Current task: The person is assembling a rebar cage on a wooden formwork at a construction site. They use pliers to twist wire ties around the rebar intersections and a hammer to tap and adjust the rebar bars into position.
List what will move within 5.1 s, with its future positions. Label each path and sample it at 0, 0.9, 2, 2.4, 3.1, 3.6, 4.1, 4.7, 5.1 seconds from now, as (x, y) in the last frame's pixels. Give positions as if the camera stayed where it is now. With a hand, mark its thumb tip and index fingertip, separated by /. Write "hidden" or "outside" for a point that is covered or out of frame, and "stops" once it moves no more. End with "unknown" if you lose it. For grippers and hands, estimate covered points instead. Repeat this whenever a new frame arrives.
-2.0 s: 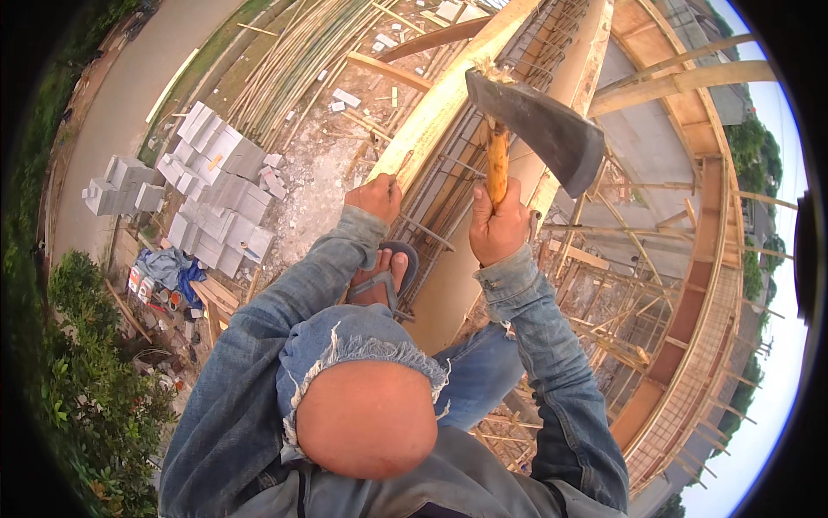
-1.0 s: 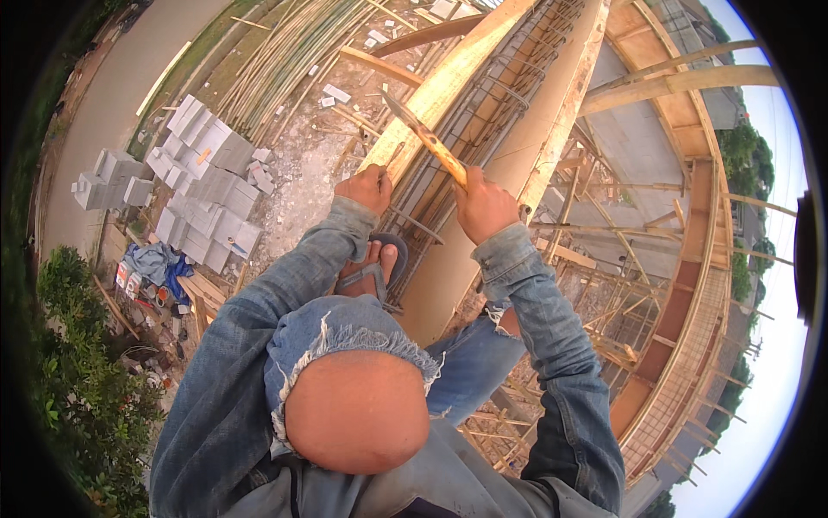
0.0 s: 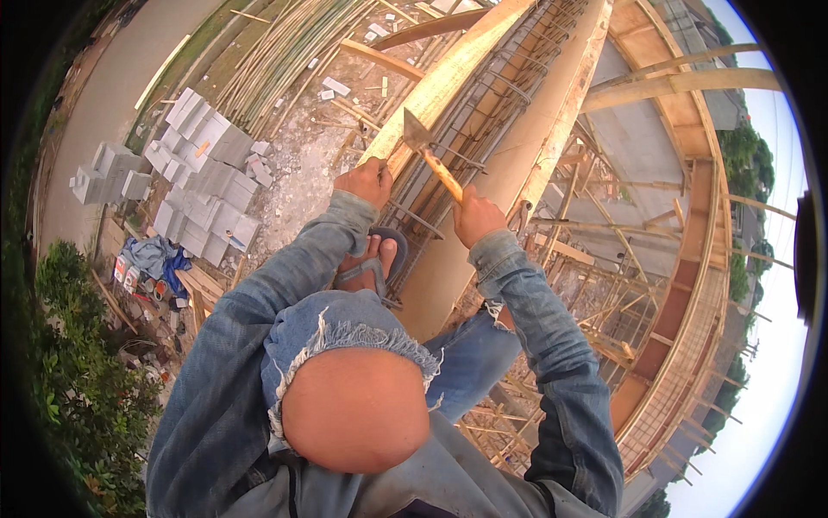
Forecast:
hatchet with wooden handle: (435, 162) (464, 88) (444, 157) (493, 148) (500, 155) (535, 158) (521, 168) (486, 248) (476, 280)
thin tie wire: hidden hidden (428, 154) (432, 152) (457, 162) (457, 162) (457, 162) (431, 174) (415, 181)
left hand: (386, 170)/(381, 167) (378, 168)/(371, 163) (410, 145)/(411, 152) (425, 148)/(425, 157) (224, 314)/(219, 319) (219, 319)/(214, 321) (219, 309)/(215, 312) (202, 281)/(208, 283) (437, 205)/(430, 223)
right hand: (457, 200)/(471, 198) (450, 117)/(456, 121) (408, 192)/(421, 197) (469, 181)/(481, 184) (493, 202)/(507, 196) (513, 194)/(528, 193) (497, 202)/(511, 201) (458, 274)/(461, 269) (430, 319)/(440, 305)

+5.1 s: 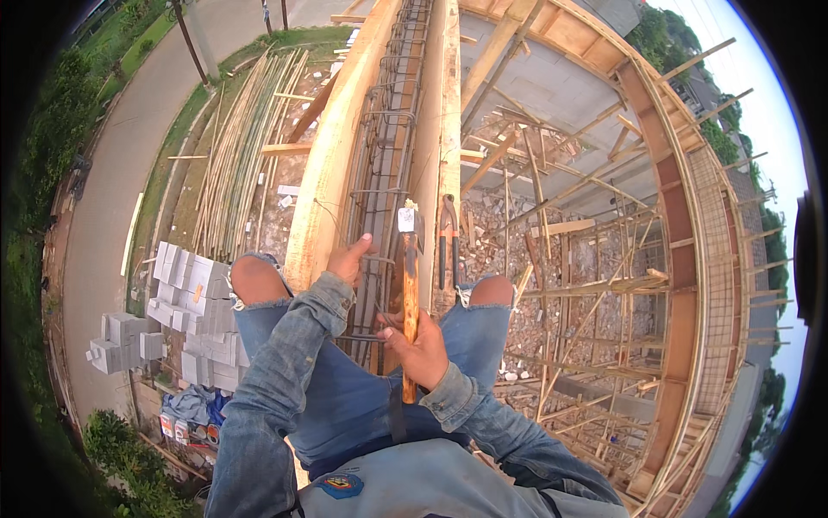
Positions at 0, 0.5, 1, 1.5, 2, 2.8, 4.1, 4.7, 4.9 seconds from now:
hatchet with wooden handle: (410, 278) (479, 186) (453, 150) (450, 157) stops
pliers with orange and black handles: (448, 236) (448, 236) (448, 236) (448, 236) (449, 230) (439, 230) (329, 125) stops
thin tie wire: (339, 231) (351, 247) (357, 241) (358, 241) (359, 244) (358, 241) (348, 229) (345, 242) (364, 215)
left hand: (365, 239)/(371, 258) (380, 257)/(378, 270) (389, 256)/(388, 271) (386, 255)/(385, 269) (380, 257)/(377, 264) (389, 255)/(386, 265) (360, 277)/(360, 307) (301, 205)/(319, 218) (272, 206)/(270, 220)
right hand: (391, 330)/(397, 316) (477, 227)/(485, 221) (451, 169)/(465, 170) (460, 193)/(473, 190) (434, 264)/(464, 236) (434, 251)/(449, 234) (344, 232)/(337, 241) (362, 257)/(353, 257) (391, 234)/(387, 234)

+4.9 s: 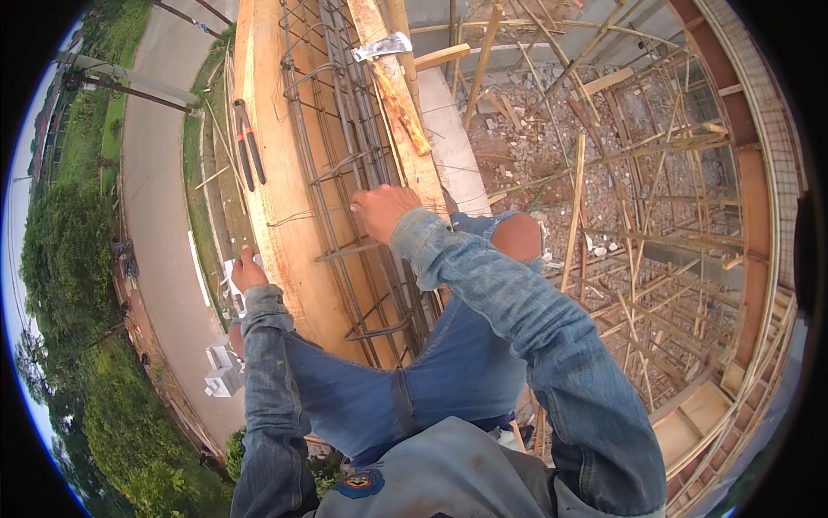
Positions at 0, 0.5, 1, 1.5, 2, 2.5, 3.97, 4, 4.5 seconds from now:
thin tie wire: (323, 211) (334, 259) (332, 259) (339, 215) (353, 210) (350, 210) (348, 222) (348, 222) (343, 212)
left hand: (245, 244)/(254, 253) (267, 265)/(282, 268) (268, 269)/(278, 269) (258, 265)/(266, 273) (254, 265)/(260, 272) (259, 239)/(268, 240) (258, 233)/(272, 231) (257, 233)/(271, 230) (254, 230)/(268, 225)
right hand: (364, 213)/(363, 212) (419, 265)/(389, 249) (406, 264)/(378, 253) (410, 204)/(413, 199) (434, 188)/(442, 187) (434, 196)/(440, 198) (426, 201)/(440, 192) (424, 202)/(438, 192) (416, 200)/(430, 193)

